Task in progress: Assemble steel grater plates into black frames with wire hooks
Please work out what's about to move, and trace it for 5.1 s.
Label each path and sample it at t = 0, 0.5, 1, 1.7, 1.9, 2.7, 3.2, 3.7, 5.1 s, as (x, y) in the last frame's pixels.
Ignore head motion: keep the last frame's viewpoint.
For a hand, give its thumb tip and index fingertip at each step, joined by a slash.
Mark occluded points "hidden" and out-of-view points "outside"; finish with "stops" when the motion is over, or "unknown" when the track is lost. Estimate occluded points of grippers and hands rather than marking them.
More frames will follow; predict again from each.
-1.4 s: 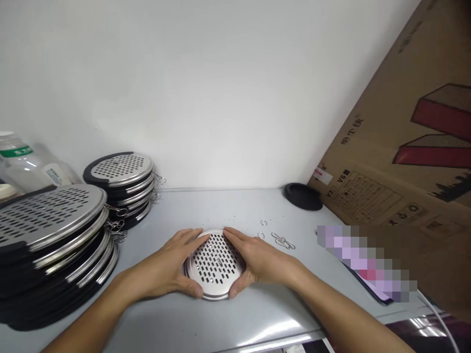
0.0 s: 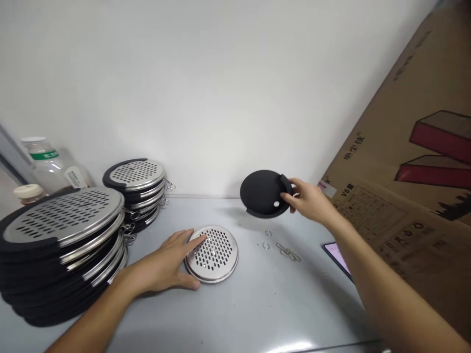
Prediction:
round perforated steel grater plate: (212, 254) (210, 249) (216, 259) (219, 259) (220, 260) (223, 255) (224, 256) (224, 227) hidden
round black plastic frame: (266, 194) (254, 245) (245, 262) (239, 263) (243, 263) (242, 260) (241, 262) (227, 241) (220, 257)
left hand: (196, 285)/(203, 236) (199, 277)/(202, 232) (200, 288)/(208, 237) (205, 294)/(213, 240) (202, 291)/(212, 232) (206, 284)/(212, 223) (205, 288)/(217, 231) (204, 234)/(207, 227) (209, 233)/(208, 230)
right hand: (286, 192)/(282, 186) (260, 225)/(257, 220) (254, 297)/(243, 227) (249, 299)/(239, 228) (251, 298)/(240, 228) (245, 292)/(235, 227) (240, 299)/(231, 232) (250, 244)/(238, 230) (281, 254)/(269, 243)

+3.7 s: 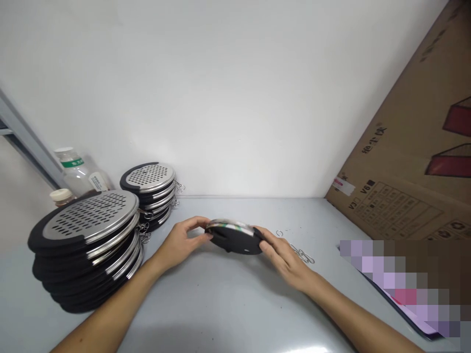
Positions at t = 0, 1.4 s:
round black plastic frame: (235, 240) (226, 256)
right hand: (259, 243)/(247, 230) (293, 255)/(280, 243)

